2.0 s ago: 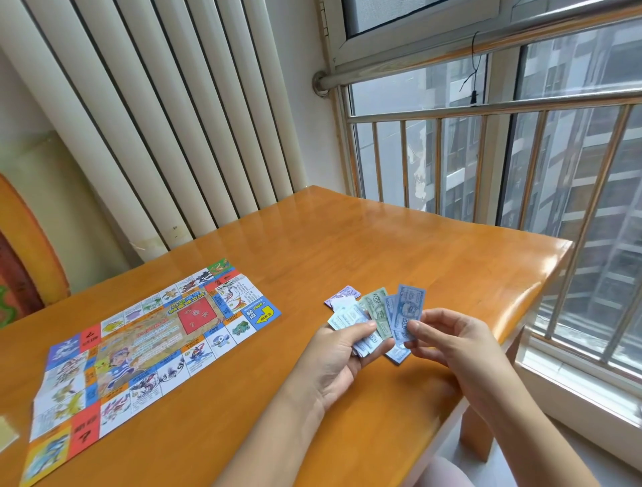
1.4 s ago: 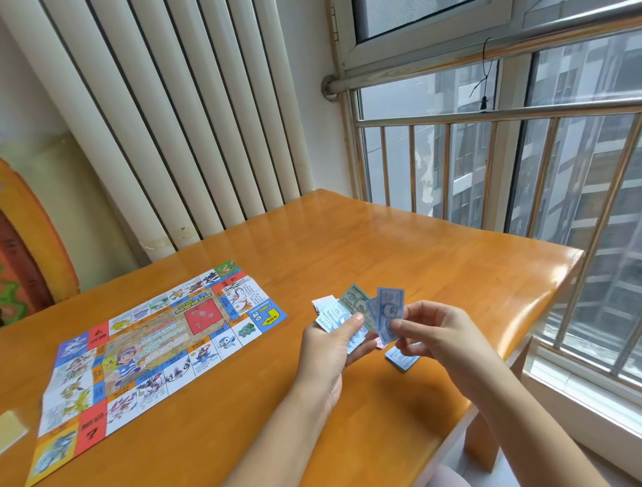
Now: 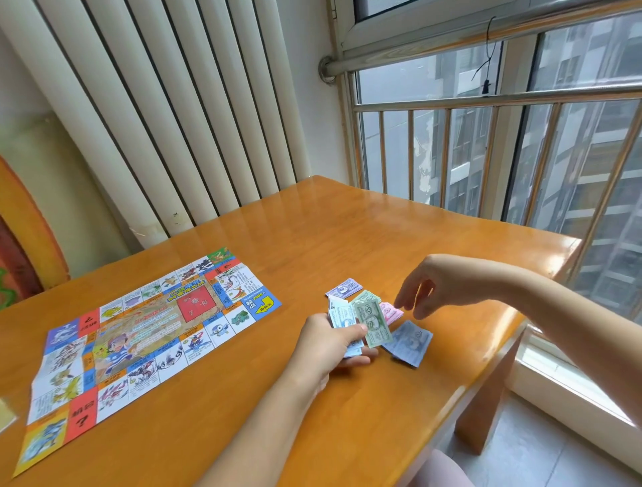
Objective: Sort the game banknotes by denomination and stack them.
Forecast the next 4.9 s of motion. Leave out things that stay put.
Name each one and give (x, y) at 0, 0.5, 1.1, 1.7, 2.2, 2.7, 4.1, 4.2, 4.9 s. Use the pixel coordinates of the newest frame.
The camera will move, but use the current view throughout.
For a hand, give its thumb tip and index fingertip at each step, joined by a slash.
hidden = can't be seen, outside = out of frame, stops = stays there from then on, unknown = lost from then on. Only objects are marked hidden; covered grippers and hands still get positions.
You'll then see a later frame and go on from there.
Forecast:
mixed stack of game banknotes: (344, 319) (350, 325) (342, 323) (347, 313) (335, 314) (314, 315) (313, 315) (313, 312) (338, 301)
green game banknote: (371, 321) (378, 324) (368, 321) (377, 306) (392, 290) (372, 284) (360, 305) (360, 305) hidden
left hand: (366, 327)/(364, 322) (372, 329)/(372, 323) (364, 328)/(365, 323) (372, 309)/(376, 306) (341, 312)/(356, 308) (319, 312)/(332, 309) (318, 310)/(330, 305) (319, 307)/(328, 301) (352, 306)/(363, 295)
right hand: (413, 321)/(394, 310) (417, 362)/(411, 321) (411, 340)/(409, 316) (374, 302)/(383, 310) (387, 290)/(394, 290) (375, 270)/(377, 277) (375, 277)/(375, 290) (369, 274)/(370, 282) (360, 286)/(368, 294)

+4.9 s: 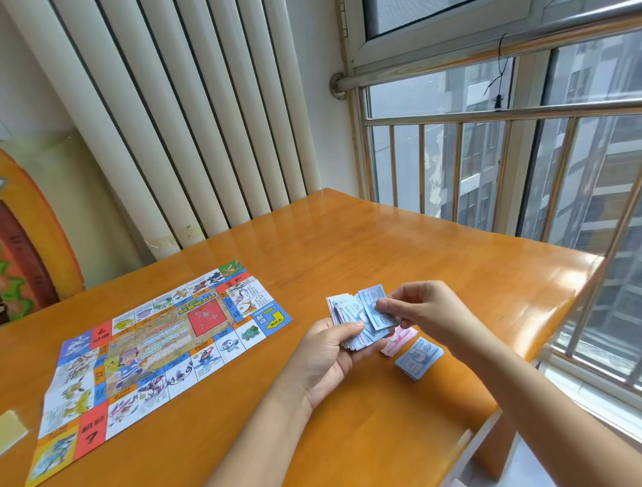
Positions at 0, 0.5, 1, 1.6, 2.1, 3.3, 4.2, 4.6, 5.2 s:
mixed stack of game banknotes: (350, 318) (344, 316) (348, 319) (350, 320) (359, 325) (348, 331) (359, 339) (359, 337) (354, 336)
bunch of blue game banknotes: (377, 306) (376, 316) (383, 311) (404, 304) (414, 329) (421, 347) (427, 360) (423, 362) (419, 361)
left hand: (365, 325)/(376, 313) (369, 325)/(371, 310) (372, 331)/(373, 314) (368, 338)/(375, 320) (385, 348)/(386, 335) (369, 336)/(373, 337) (377, 347)/(382, 347) (377, 343)/(387, 341) (370, 336)/(381, 337)
right hand: (373, 303)/(381, 312) (376, 317)/(383, 320) (389, 311)/(391, 315) (409, 305)/(406, 306) (411, 317)/(400, 310) (423, 340)/(427, 337) (443, 377)/(405, 349) (431, 375)/(397, 359) (424, 363)/(399, 348)

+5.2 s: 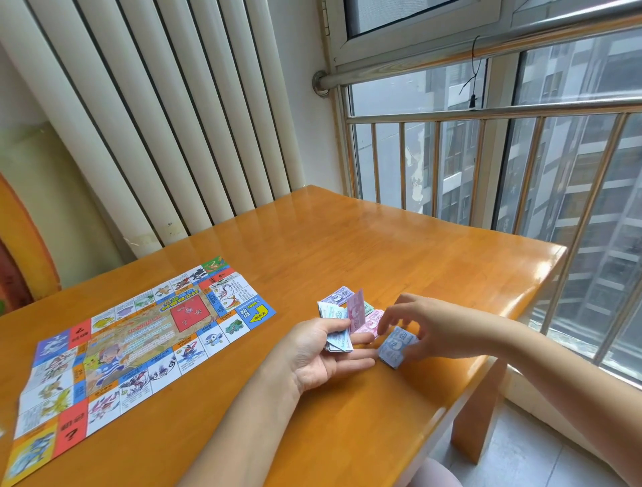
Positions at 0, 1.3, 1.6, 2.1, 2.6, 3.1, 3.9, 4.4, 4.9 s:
mixed stack of game banknotes: (335, 324) (323, 302) (321, 308) (326, 315) (328, 315) (329, 316) (333, 323) (350, 333) (341, 322)
pink game banknote: (356, 310) (351, 296) (373, 290) (372, 324) (373, 326) (372, 324) (377, 323) stops
blue game banknote: hidden hidden hidden hidden hidden hidden hidden (352, 333) (345, 318)
left hand: (350, 324)/(361, 325) (345, 301)/(348, 298) (336, 313)/(344, 319) (343, 321)/(350, 327) (345, 321)/(352, 327) (346, 320)/(352, 327) (351, 326)/(356, 335) (373, 336)/(378, 347) (347, 297)/(371, 328)
right hand: (401, 348)/(377, 335) (352, 305)/(360, 306) (373, 284)/(363, 285) (368, 315)/(365, 313) (363, 319)/(363, 312) (370, 336)/(359, 316) (404, 361)/(377, 335) (407, 356)/(390, 325) (362, 309)/(366, 297)

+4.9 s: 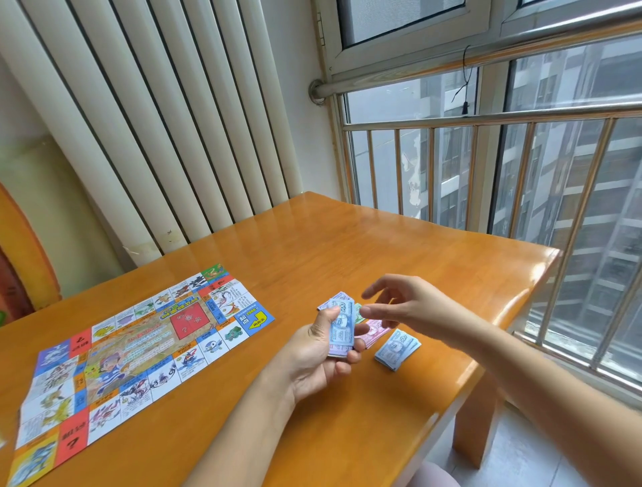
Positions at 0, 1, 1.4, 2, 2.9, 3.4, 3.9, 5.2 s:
mixed stack of game banknotes: (338, 327) (343, 336) (348, 343) (349, 342) (351, 337) (319, 311) (299, 310) (293, 309)
blue game banknote: (342, 323) (393, 315) (397, 343) (398, 348) stops
purple game banknote: hidden (354, 341) (357, 348) (357, 344) (359, 340) (337, 308) (320, 294) (335, 306)
left hand: (343, 302)/(367, 332) (356, 347)/(365, 345) (356, 355)/(365, 357) (358, 350)/(365, 352) (359, 343)/(366, 345) (334, 308)/(345, 309) (315, 310)/(318, 300) (304, 304)/(315, 308)
right hand: (358, 314)/(362, 302) (399, 300)/(414, 316) (394, 327)/(419, 340) (421, 351)/(396, 320) (405, 352)/(385, 334) (335, 305)/(345, 305) (323, 283)/(316, 283) (338, 300)/(345, 292)

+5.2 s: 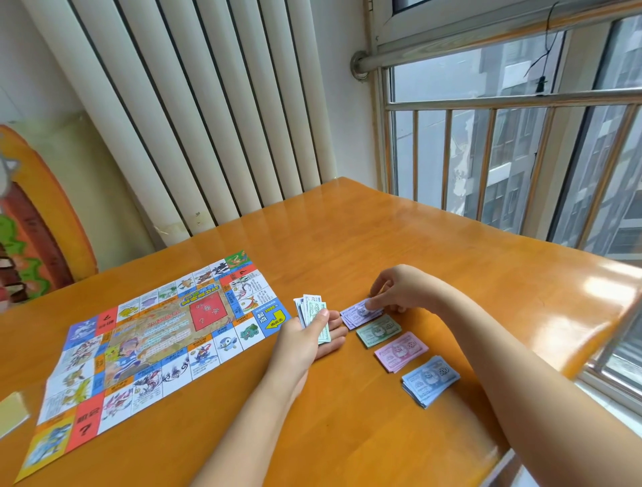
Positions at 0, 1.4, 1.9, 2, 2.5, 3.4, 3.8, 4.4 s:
mixed stack of game banknotes: (313, 315) (316, 319) (311, 320) (311, 319) (311, 312) (326, 311) (314, 310) (324, 316)
green game banknote: (318, 317) (320, 319) (316, 320) (315, 320) (316, 310) (378, 319) (382, 311) (368, 321)
bunch of purple game banknotes: hidden hidden hidden hidden hidden (350, 310) (337, 311) (346, 316)
left hand: (326, 310)/(338, 316) (331, 313)/(344, 318) (325, 313)/(339, 318) (325, 313)/(339, 318) (319, 306)/(335, 301) (344, 317)/(354, 307) (341, 319)/(342, 307) (346, 327)/(349, 317)
right hand: (364, 308)/(373, 299) (357, 319)/(342, 302) (355, 320)/(339, 307) (355, 321)/(339, 308) (337, 295)/(334, 283) (375, 300)/(373, 298) (380, 297)/(388, 302) (368, 304)/(372, 307)

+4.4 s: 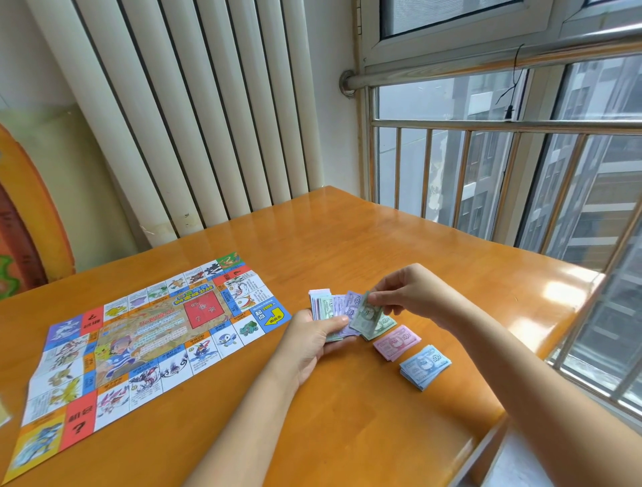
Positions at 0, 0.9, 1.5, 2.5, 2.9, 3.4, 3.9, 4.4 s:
mixed stack of game banknotes: (326, 310) (326, 324) (323, 323) (334, 308) (328, 306) (326, 300) (291, 302) (296, 306)
green game banknote: (367, 315) (376, 324) (370, 324) hidden hidden (378, 323) stops
bunch of purple game banknotes: (347, 310) (342, 319) (339, 319) (368, 312) (367, 313) (362, 315) (328, 322) (328, 315)
left hand: (347, 321)/(349, 312) (340, 329)/(344, 331) (337, 328)/(343, 329) (355, 319)/(362, 309) (354, 317)/(355, 307) (349, 306)/(350, 306) (317, 307)/(314, 315) (317, 319)/(311, 319)
right hand: (368, 299)/(371, 302) (389, 311)/(392, 313) (387, 328)/(366, 308) (371, 307)/(372, 304) (376, 307)/(369, 299) (363, 309)/(366, 307) (336, 323)/(340, 320) (324, 323)/(325, 313)

